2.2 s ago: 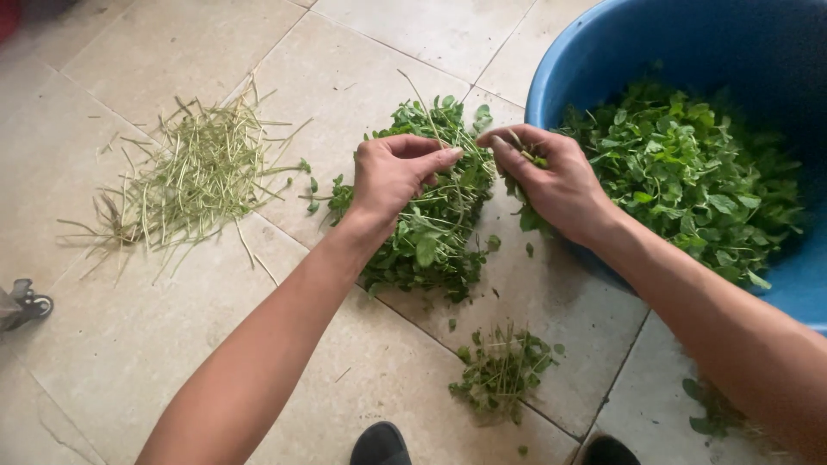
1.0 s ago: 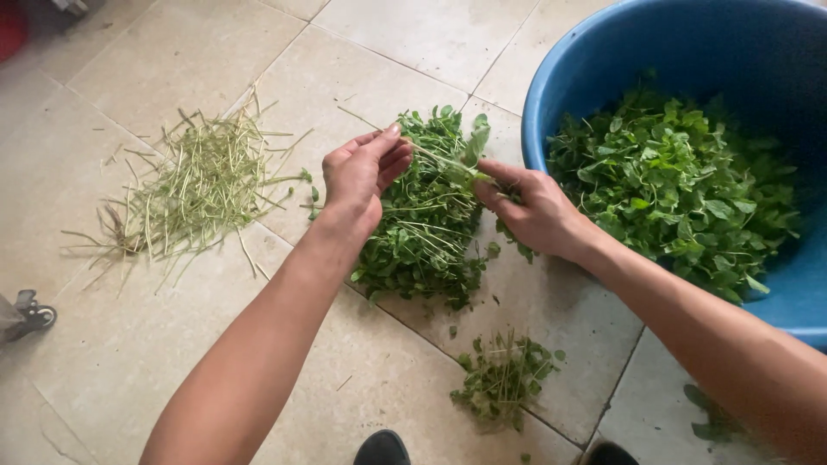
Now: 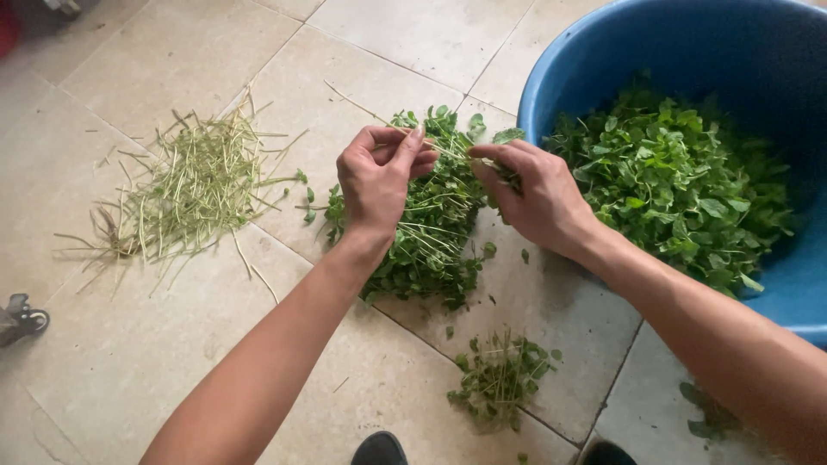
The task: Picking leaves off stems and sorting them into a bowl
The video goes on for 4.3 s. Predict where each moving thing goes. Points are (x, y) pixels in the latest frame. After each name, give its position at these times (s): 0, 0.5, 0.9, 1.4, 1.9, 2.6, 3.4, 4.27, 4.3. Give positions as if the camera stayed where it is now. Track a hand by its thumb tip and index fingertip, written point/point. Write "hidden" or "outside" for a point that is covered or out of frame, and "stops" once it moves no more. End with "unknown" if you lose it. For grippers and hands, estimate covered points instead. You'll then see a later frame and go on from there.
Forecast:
handful of picked mint leaves: (507, 191) (503, 200) (531, 192) (548, 205) (540, 225) (509, 237) (515, 213) (541, 202) (543, 202)
mint sprig: (421, 138) (418, 140) (480, 266) hidden hidden hidden hidden hidden hidden
mint sprig: hidden hidden hidden (405, 219) (399, 160) (412, 144) (438, 147) (487, 332) (487, 332)
left hand: (418, 126)/(410, 136) (434, 133)/(427, 142) (486, 280)/(491, 276) (394, 209)/(402, 208) (407, 158)/(403, 149) (396, 123)/(392, 124) (439, 133)/(435, 135) (470, 264)/(473, 264) (465, 244)/(469, 245)
right hand: (476, 170)/(469, 152) (472, 183)/(474, 183) (533, 138)/(524, 154) (535, 145)/(531, 159) (497, 178)/(493, 187) (467, 203)/(459, 215) (471, 178)/(466, 172) (526, 151)/(521, 160) (527, 152)/(521, 161)

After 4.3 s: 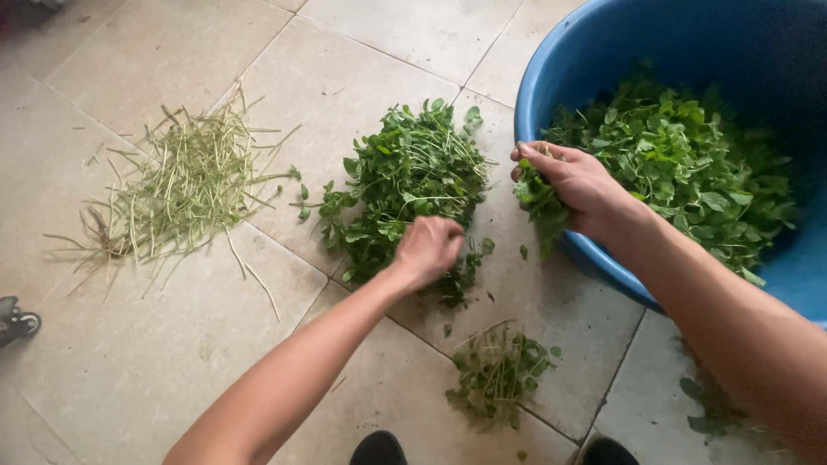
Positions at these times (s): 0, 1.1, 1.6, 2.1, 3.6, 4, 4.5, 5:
handful of picked mint leaves: (540, 198) (512, 224) (524, 209) (513, 226) (516, 204) (534, 222) (542, 202) (552, 203)
mint sprig: hidden (458, 175) (467, 160) (466, 169) (468, 164) (434, 143) (492, 225) hidden
left hand: (461, 240)/(465, 240) (459, 163)/(453, 157) (463, 157)/(453, 150) (467, 163)/(454, 160) (449, 122)/(451, 136) (375, 96)/(381, 112) (468, 164)/(469, 175) (443, 238)/(455, 230)
right hand: (523, 146)/(518, 155) (459, 193)/(460, 182) (485, 166)/(477, 153) (467, 187)/(464, 176) (481, 150)/(479, 158) (493, 183)/(484, 198) (526, 148)/(519, 159) (526, 152)/(523, 163)

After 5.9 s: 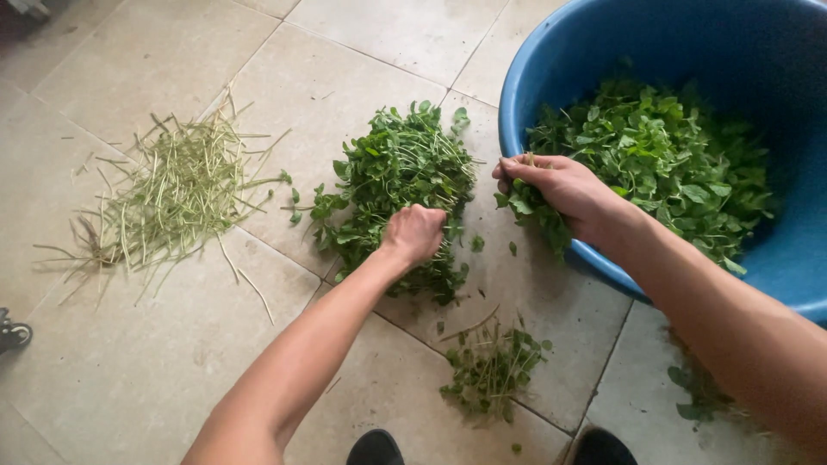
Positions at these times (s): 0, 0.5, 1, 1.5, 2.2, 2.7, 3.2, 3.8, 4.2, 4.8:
handful of picked mint leaves: (535, 205) (528, 207) (518, 207) (519, 211) (494, 233) (499, 227) (495, 229) (526, 182) (534, 194) (520, 212)
mint sprig: (439, 217) (437, 192) (461, 187) (454, 191) (437, 188) (438, 185) (438, 177) hidden hidden hidden
mint sprig: hidden hidden hidden hidden hidden hidden hidden hidden (416, 240) (382, 149)
left hand: (423, 228)/(436, 230) (441, 177)/(434, 168) (462, 210)/(472, 197) (442, 208)/(448, 208) (438, 169)/(431, 165) (436, 156)/(434, 154) (432, 151)/(431, 151) (477, 291)/(488, 287) (409, 244)/(419, 247) (361, 113)/(358, 104)
right hand: (506, 163)/(505, 175) (486, 171)/(488, 173) (463, 150)/(462, 159) (482, 196)/(481, 202) (451, 212)/(446, 208) (452, 193)/(445, 195) (443, 196)/(439, 198) (524, 139)/(518, 154) (520, 144)/(517, 154) (483, 171)/(471, 180)

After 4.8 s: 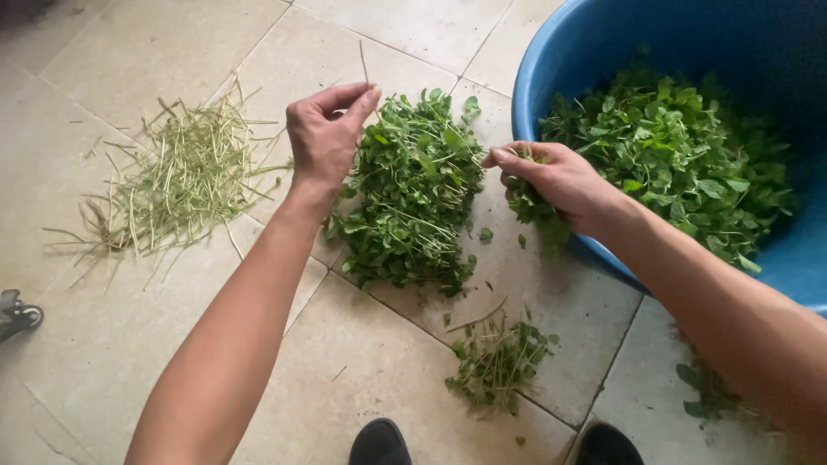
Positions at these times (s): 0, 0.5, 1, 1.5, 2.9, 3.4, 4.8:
handful of picked mint leaves: (534, 200) (501, 204) (517, 219) (538, 189) (517, 188) (525, 177) (513, 202)
mint sprig: (394, 133) (452, 158) (458, 167) (434, 156) (428, 130) (445, 136) hidden
left hand: (374, 96)/(371, 86) (448, 138)/(437, 134) (450, 139)/(448, 128) (419, 129)/(416, 120) (401, 108)/(396, 116) (420, 121)/(416, 122) (442, 115)/(433, 108)
right hand: (497, 157)/(484, 167) (458, 165)/(452, 161) (458, 170)/(455, 171) (506, 125)/(506, 142) (480, 161)/(469, 143) (493, 146)/(491, 142) (458, 153)/(454, 141)

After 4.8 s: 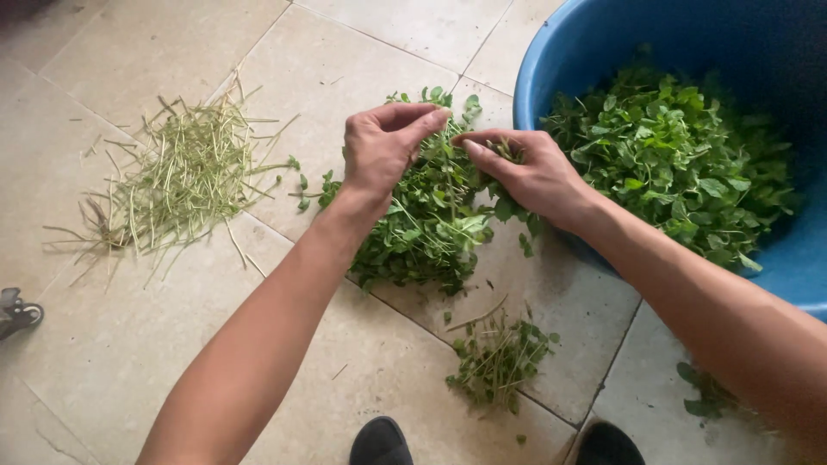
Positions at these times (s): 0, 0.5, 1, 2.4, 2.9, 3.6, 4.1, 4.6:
handful of picked mint leaves: (514, 200) (504, 197) (525, 209) (513, 216) (515, 216) (537, 180) (550, 184) hidden
mint sprig: (455, 168) (467, 168) (440, 158) (454, 154) (448, 158) (492, 308) hidden hidden
mint sprig: hidden hidden hidden hidden hidden hidden (409, 205) (399, 144)
left hand: (443, 112)/(434, 106) (457, 126)/(446, 123) (412, 103)/(399, 109) (455, 145)/(444, 134) (445, 135)/(434, 131) (495, 335)/(488, 319) (394, 210)/(401, 214) (392, 151)/(394, 138)
right hand: (459, 151)/(455, 139) (466, 154)/(463, 153) (469, 167)/(464, 178) (466, 165)/(463, 173) (472, 185)/(468, 180) (526, 128)/(519, 140) (531, 125)/(527, 133) (604, 107)/(595, 116)

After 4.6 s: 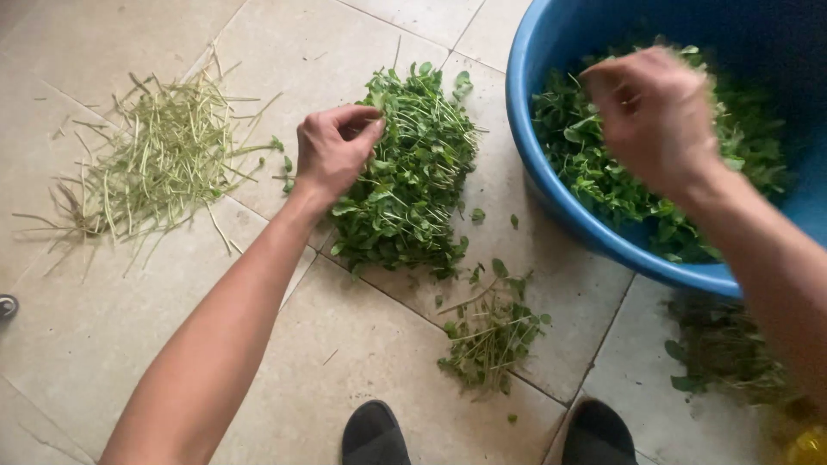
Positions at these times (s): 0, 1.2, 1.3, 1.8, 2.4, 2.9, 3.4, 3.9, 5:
mint sprig: (388, 119) (465, 169) (465, 161) (432, 172) (460, 160) hidden hidden hidden hidden
mint sprig: hidden hidden hidden hidden hidden hidden (491, 277) (467, 169) hidden
small handful of picked mint leaves: hidden (487, 161) (492, 172) (515, 162) (492, 192) (494, 215) (527, 197) (511, 206) (536, 179)
left hand: (381, 127)/(382, 113) (460, 176)/(464, 162) (460, 171)/(466, 161) (433, 144)/(427, 138) (467, 150)/(456, 153) (480, 338)/(472, 327) (491, 286)/(493, 282) (465, 165)/(457, 155) (408, 223)/(409, 227)
right hand: (603, 77)/(593, 87) (468, 129)/(462, 127) (461, 151)/(459, 141) (496, 138)/(486, 149) (474, 160)/(472, 179) (474, 185)/(474, 204) (505, 166)/(498, 178) (482, 178)/(475, 193) (512, 137)/(506, 146)

